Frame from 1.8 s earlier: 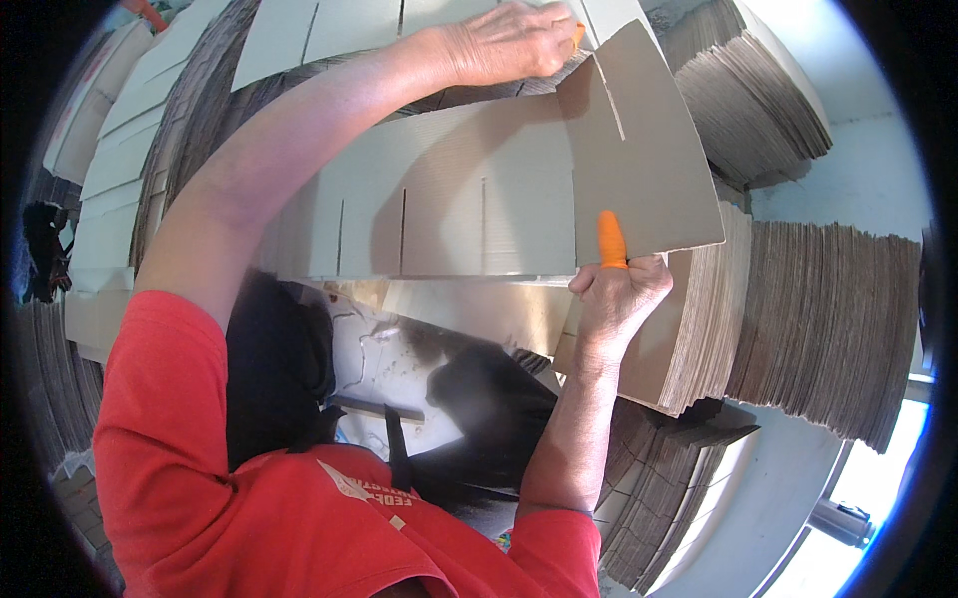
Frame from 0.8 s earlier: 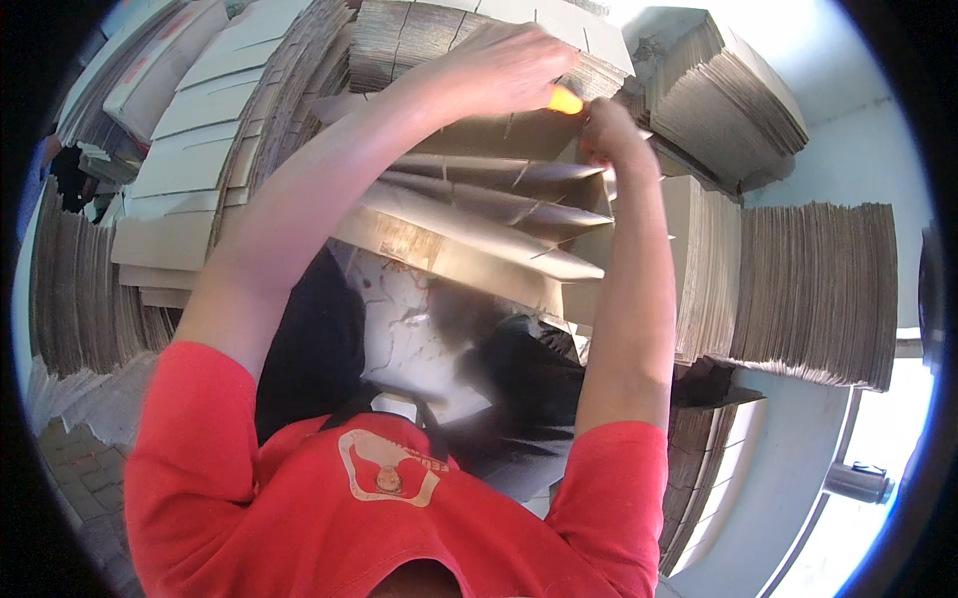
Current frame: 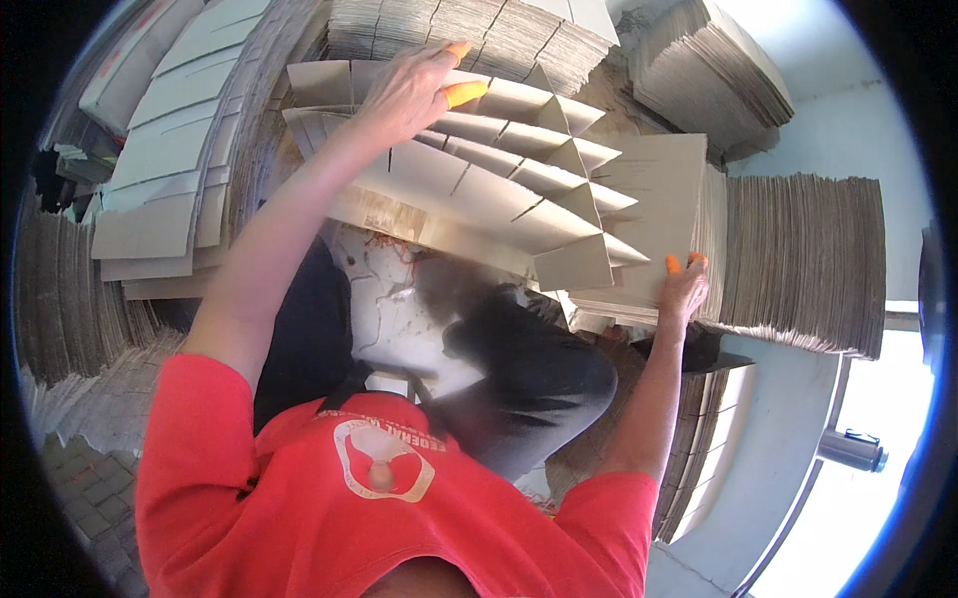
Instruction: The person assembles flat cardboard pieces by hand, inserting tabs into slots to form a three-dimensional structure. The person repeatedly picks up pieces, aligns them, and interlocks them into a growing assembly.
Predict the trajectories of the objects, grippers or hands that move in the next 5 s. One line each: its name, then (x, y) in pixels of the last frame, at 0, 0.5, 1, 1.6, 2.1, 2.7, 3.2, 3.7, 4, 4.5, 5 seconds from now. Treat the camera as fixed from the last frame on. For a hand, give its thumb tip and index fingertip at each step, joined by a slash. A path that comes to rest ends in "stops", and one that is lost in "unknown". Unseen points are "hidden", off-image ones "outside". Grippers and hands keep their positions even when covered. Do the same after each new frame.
cardboard divider grid: (479, 164) (458, 151) (441, 166) (411, 156) (419, 154) (412, 147) (414, 163) (413, 158) (421, 151) (424, 157) (428, 167)
long slotted cardboard strip: (472, 93) (404, 79) (404, 79) (404, 79) (404, 79) (404, 79) (404, 79) (404, 79) (358, 64) (368, 61) (425, 74)
short slotted cardboard sheet: (651, 217) (750, 162) (625, 147) (603, 137) (609, 151) (572, 140) (561, 136) (550, 149) (530, 146) (511, 150) (527, 149)
left hand: (473, 87)/(468, 49) (469, 191)/(469, 179) (454, 149)/(437, 133) (483, 181)/(479, 164) (476, 194)/(472, 191) (478, 198)/(466, 198) (486, 96)/(476, 83) (469, 82)/(471, 79) (454, 74)/(455, 67) (461, 74)/(461, 64) (469, 134)/(464, 131)
right hand: (669, 255)/(687, 256) (759, 236)/(777, 228) (705, 213)/(735, 170) (691, 203)/(717, 161) (701, 208)/(727, 166) (663, 197)/(684, 149) (654, 208)/(676, 155) (632, 222)/(650, 165) (607, 208)/(612, 158) (569, 183)/(567, 137) (584, 206)/(592, 146)

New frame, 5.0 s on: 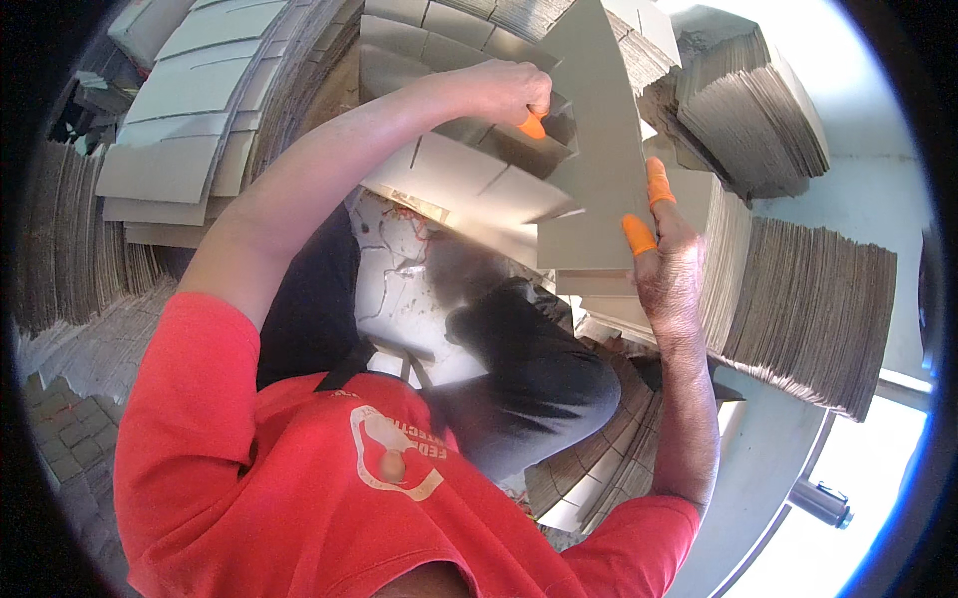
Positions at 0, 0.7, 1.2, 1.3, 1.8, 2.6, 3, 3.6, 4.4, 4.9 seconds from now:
cardboard divider grid: (479, 149) (517, 159) (517, 159) (517, 159) (428, 107) (421, 108) (418, 110) (440, 113) (488, 136) (507, 132)
short slotted cardboard sheet: (599, 157) (531, 263) stops
short slotted cardboard sheet: (689, 202) (673, 245) (783, 228) (792, 208) (598, 110) (563, 108) (531, 111) (507, 105) (502, 144) (507, 174)
left hand: (520, 122)/(516, 118) (506, 81)/(514, 63) (459, 146)/(463, 108) (468, 177)/(478, 131) (465, 174)/(477, 164) (472, 164)/(479, 161) (470, 166)/(479, 164) (472, 166)/(486, 163) (480, 166)/(485, 164) (495, 193)/(542, 151)
right hand: (628, 221)/(648, 163) (688, 277)/(715, 268) (760, 295)/(783, 301) (783, 274)/(821, 275) (684, 173)/(723, 117) (648, 150)/(674, 89) (602, 160)/(619, 104) (541, 147)/(545, 85) (525, 219)/(534, 160) (614, 228)/(636, 197)

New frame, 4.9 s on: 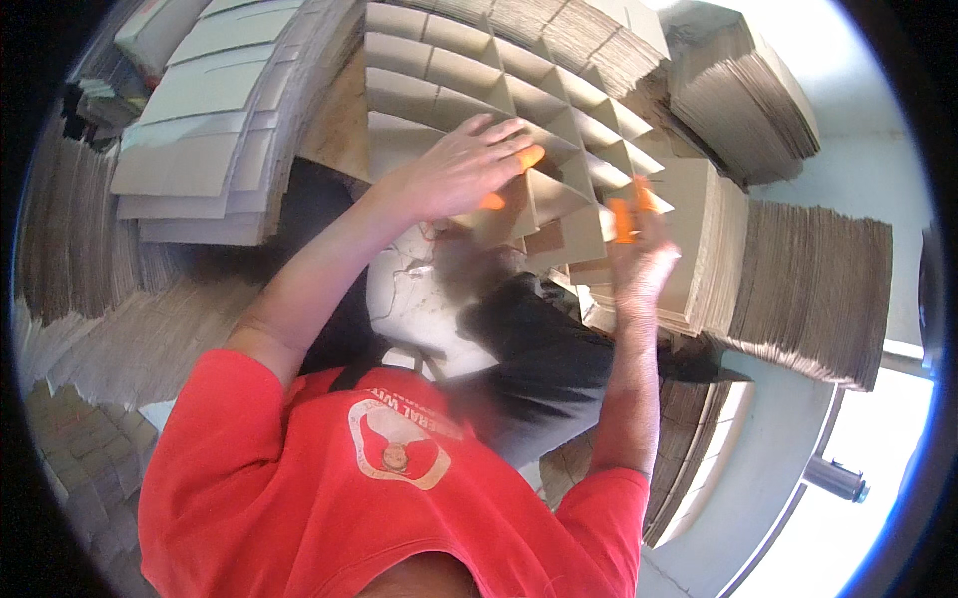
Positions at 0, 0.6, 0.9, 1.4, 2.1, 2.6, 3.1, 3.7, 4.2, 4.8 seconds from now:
cardboard divider grid: (509, 127) (516, 145) (516, 145) (427, 107) (411, 90) (420, 87) (509, 123) (500, 148) (604, 173) (138, 6)
short slotted cardboard sheet: (512, 164) (493, 219) (493, 219) (493, 219) (493, 219) (493, 219) (493, 219) hidden hidden hidden
short slotted cardboard sheet: (681, 224) (695, 219) (814, 165) (504, 52) (422, 78) (413, 75) (418, 106) hidden hidden hidden
short slotted cardboard sheet: hidden hidden hidden hidden hidden hidden (670, 231) (670, 231) (670, 231) (692, 265)
left hand: (500, 185)/(543, 143) (432, 122)/(434, 73) (415, 132)/(414, 102) (425, 136)/(429, 123) (430, 131)/(436, 124) (433, 124)/(441, 118) (432, 128)/(436, 117) (464, 117)/(535, 87) (498, 63)/(513, 44) outside
right hand: (615, 212)/(633, 182) (704, 267)/(715, 271) (782, 242)/(803, 246) (620, 98)/(639, 50) (520, 100)/(521, 59) (493, 122)/(482, 80) (459, 174)/(459, 129) (531, 206)/(542, 180) (678, 281)/(709, 268) (702, 273)/(715, 275)

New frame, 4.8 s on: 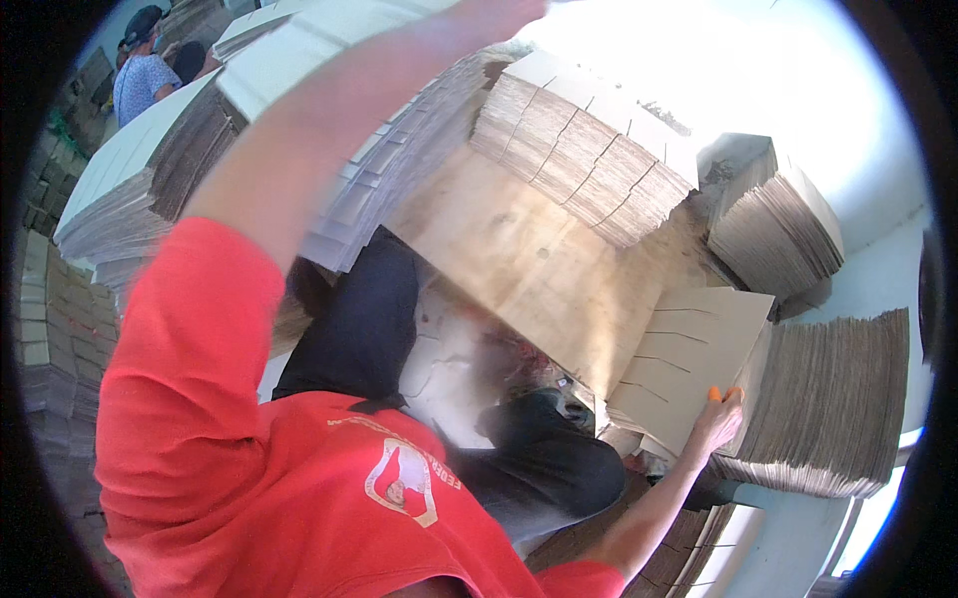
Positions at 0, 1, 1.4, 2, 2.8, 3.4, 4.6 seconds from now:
short slotted cardboard sheet: (692, 363) (708, 169) (702, 189) (698, 178) (694, 175) (695, 187) (708, 199)
long slotted cardboard strip: (606, 105) (612, 115) (628, 128) (596, 141) (585, 158) (575, 222) (582, 225)
long slotted cardboard strip: hidden hidden hidden hidden (676, 157) (655, 139) (601, 145)
left hand: (534, 20)/(536, 13) (638, 164)/(644, 148) (648, 159)/(655, 156) (617, 187)/(631, 182) (610, 221)/(626, 219) (638, 134)/(641, 115) (634, 188)/(646, 178)
right hand: (719, 400)/(731, 403) (730, 324)/(724, 310) (720, 309)/(712, 303) (722, 298)/(713, 296) (718, 293)/(708, 301) (699, 282)/(691, 271) (699, 290)/(691, 281)

